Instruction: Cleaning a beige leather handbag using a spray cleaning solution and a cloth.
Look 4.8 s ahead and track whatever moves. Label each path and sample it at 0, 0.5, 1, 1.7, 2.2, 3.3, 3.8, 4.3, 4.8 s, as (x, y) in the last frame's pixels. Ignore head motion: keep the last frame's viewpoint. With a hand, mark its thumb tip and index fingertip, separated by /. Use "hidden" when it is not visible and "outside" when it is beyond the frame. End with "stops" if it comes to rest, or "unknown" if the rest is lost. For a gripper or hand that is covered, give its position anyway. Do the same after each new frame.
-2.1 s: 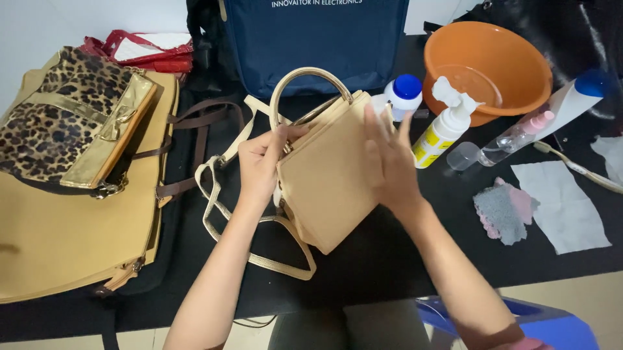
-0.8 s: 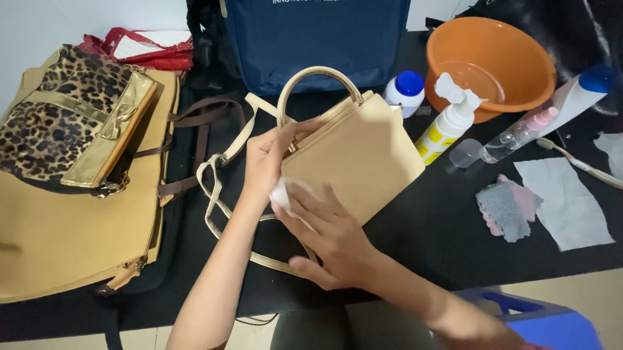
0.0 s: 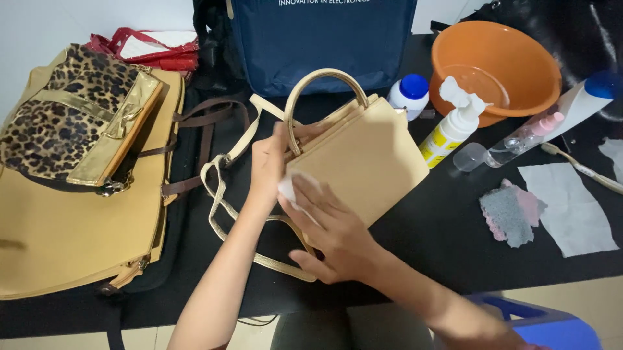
beige leather handbag: (354, 164) (347, 169) (354, 163) (349, 161) (341, 163) (355, 174) (349, 172) (358, 170) (348, 171)
small crumpled white wipe: (292, 190) (388, 120) (326, 193) (306, 201) (330, 126) (447, 140) (360, 117) (299, 210) (484, 204)
left hand: (290, 113)/(318, 140) (297, 122)/(323, 129) (285, 127)/(303, 149) (295, 123)/(307, 124) (275, 118)/(300, 118) (309, 133)/(318, 120) (306, 136)/(313, 111) (305, 134)/(314, 114) (296, 132)/(303, 111)
right hand: (289, 255)/(280, 200) (376, 161)/(370, 122) (333, 240)/(320, 199) (311, 260)/(294, 214) (313, 181)/(311, 132) (491, 141)/(450, 117) (341, 184)/(346, 126) (329, 289)/(297, 223) (499, 202)/(497, 191)

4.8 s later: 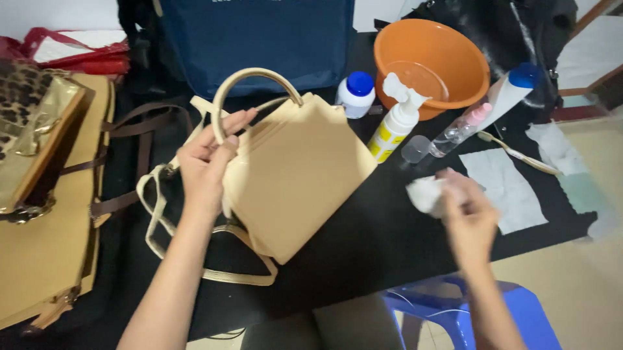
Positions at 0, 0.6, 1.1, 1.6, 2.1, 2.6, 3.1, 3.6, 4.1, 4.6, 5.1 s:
beige leather handbag: (296, 173) (307, 180) (305, 179) (305, 177) (303, 176) stops
small crumpled white wipe: (429, 194) (454, 206) stops
clear spray bottle with pink nozzle: (458, 132) (458, 132) (458, 132) (463, 130) (515, 156) (439, 194) (428, 198) (429, 213) (427, 215) (329, 236) (349, 237)
left hand: (237, 136)/(244, 114) (257, 148)/(267, 129) (252, 148)/(261, 128) (250, 145)/(259, 127) (248, 146)/(257, 124) (249, 145)/(258, 126) (247, 145)/(256, 126) (245, 147)/(254, 128) (247, 145)/(253, 125) stops
right hand: (443, 192)/(441, 181) (532, 141)/(522, 122) (546, 141)/(524, 115) (452, 129)/(463, 117) (543, 150)/(497, 112) (469, 181)/(425, 149) (453, 185)/(413, 150) (455, 189)/(427, 158) (448, 193)/(427, 159) (323, 232)/(303, 203) (334, 231)/(327, 204)

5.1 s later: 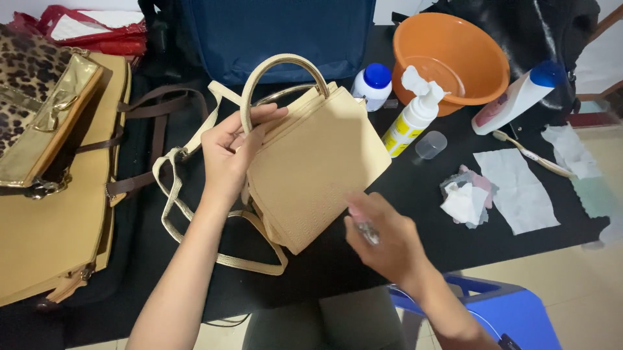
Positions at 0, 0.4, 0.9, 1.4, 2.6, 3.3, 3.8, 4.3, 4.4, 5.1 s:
small crumpled white wipe: (464, 202) (464, 202) (464, 202) (464, 202) (464, 202) (464, 202) hidden hidden hidden (460, 190)
clear spray bottle with pink nozzle: (364, 226) (395, 202) (418, 177) (407, 187) (438, 187) (479, 135) stops
right hand: (347, 220)/(343, 192) (380, 199)/(382, 166) (400, 178)/(412, 141) (390, 185)/(398, 150) (434, 170)/(468, 130) (549, 139)/(560, 112) (539, 201)/(499, 178) (525, 199)/(488, 178) (528, 200)/(485, 179) (472, 204)/(468, 196)

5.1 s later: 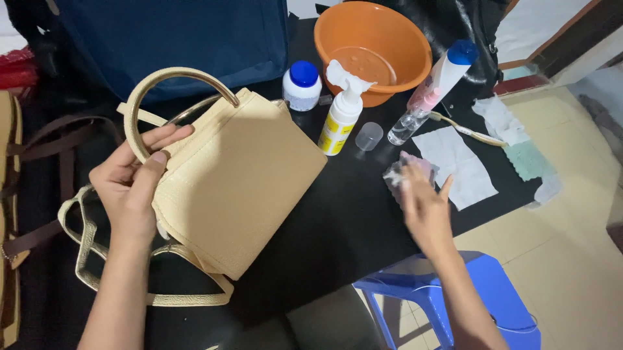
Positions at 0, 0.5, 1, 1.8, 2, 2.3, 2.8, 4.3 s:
small crumpled white wipe: (399, 177) (413, 180) (343, 194) (214, 220) (231, 220) (214, 175) (244, 167) (293, 143)
left hand: (164, 153)/(173, 129) (164, 153)/(173, 130) (167, 155)/(170, 127) (159, 145)/(167, 128) (158, 145)/(162, 120) (161, 151)/(171, 130) (161, 156)/(169, 125) (203, 179)/(198, 125)
right hand: (411, 189)/(407, 181) (431, 172)/(420, 148) (299, 151)/(285, 133) (206, 296)/(189, 235) (242, 279)/(219, 231) (202, 243)/(185, 189) (249, 232)/(233, 186) (271, 215)/(268, 158)

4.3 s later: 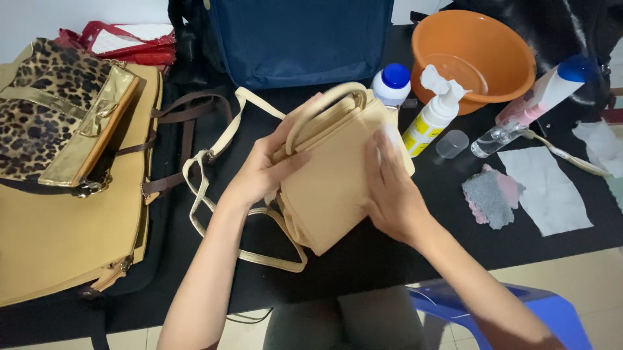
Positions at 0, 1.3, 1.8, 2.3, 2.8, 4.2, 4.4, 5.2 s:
small crumpled white wipe: (391, 139) (319, 208) (309, 160) (381, 161) (365, 154) (386, 122) (346, 138) (356, 132)
left hand: (314, 157)/(321, 111) (300, 132)/(310, 102) (287, 123)/(308, 107) (309, 141)/(317, 116) (312, 142)/(321, 120) (296, 136)/(305, 106) (295, 134)/(304, 106) (287, 121)/(306, 107)
right hand: (356, 203)/(362, 150) (333, 289)/(304, 226) (294, 265)/(286, 176) (366, 230)/(364, 178) (347, 229)/(342, 168) (367, 175)/(365, 136) (320, 218)/(322, 153) (321, 207)/(332, 140)

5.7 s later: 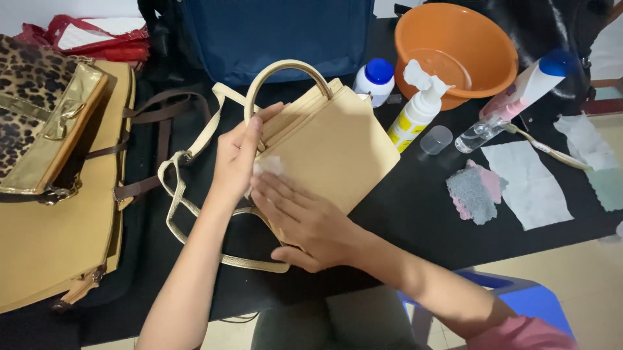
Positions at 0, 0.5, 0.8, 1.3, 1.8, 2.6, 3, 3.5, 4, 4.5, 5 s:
beige leather handbag: (325, 157) (328, 162) (325, 162) (325, 161) (326, 166) (321, 168) (320, 168) (318, 163) (305, 171) stops
small crumpled white wipe: (267, 171) (300, 206) (320, 184) (273, 205) (306, 153) (327, 134) (363, 134) (316, 170) (328, 136) (356, 114) (366, 131)
left hand: (256, 116)/(279, 103) (273, 134)/(288, 111) (275, 136)/(285, 115) (272, 133)/(282, 111) (274, 134)/(285, 109) (272, 134)/(283, 108) (278, 136)/(287, 109) (265, 131)/(272, 106) (260, 136)/(269, 112) (259, 136)/(274, 113) (264, 135)/(274, 119)
right hand: (265, 262)/(250, 196) (316, 278)/(291, 231) (314, 252)/(301, 195) (277, 277)/(270, 215) (306, 211)/(296, 163) (329, 190)/(318, 148) (360, 184)/(358, 146) (325, 226)/(315, 179) (323, 198)/(321, 147) (344, 167)/(343, 126) (354, 179)/(352, 140)

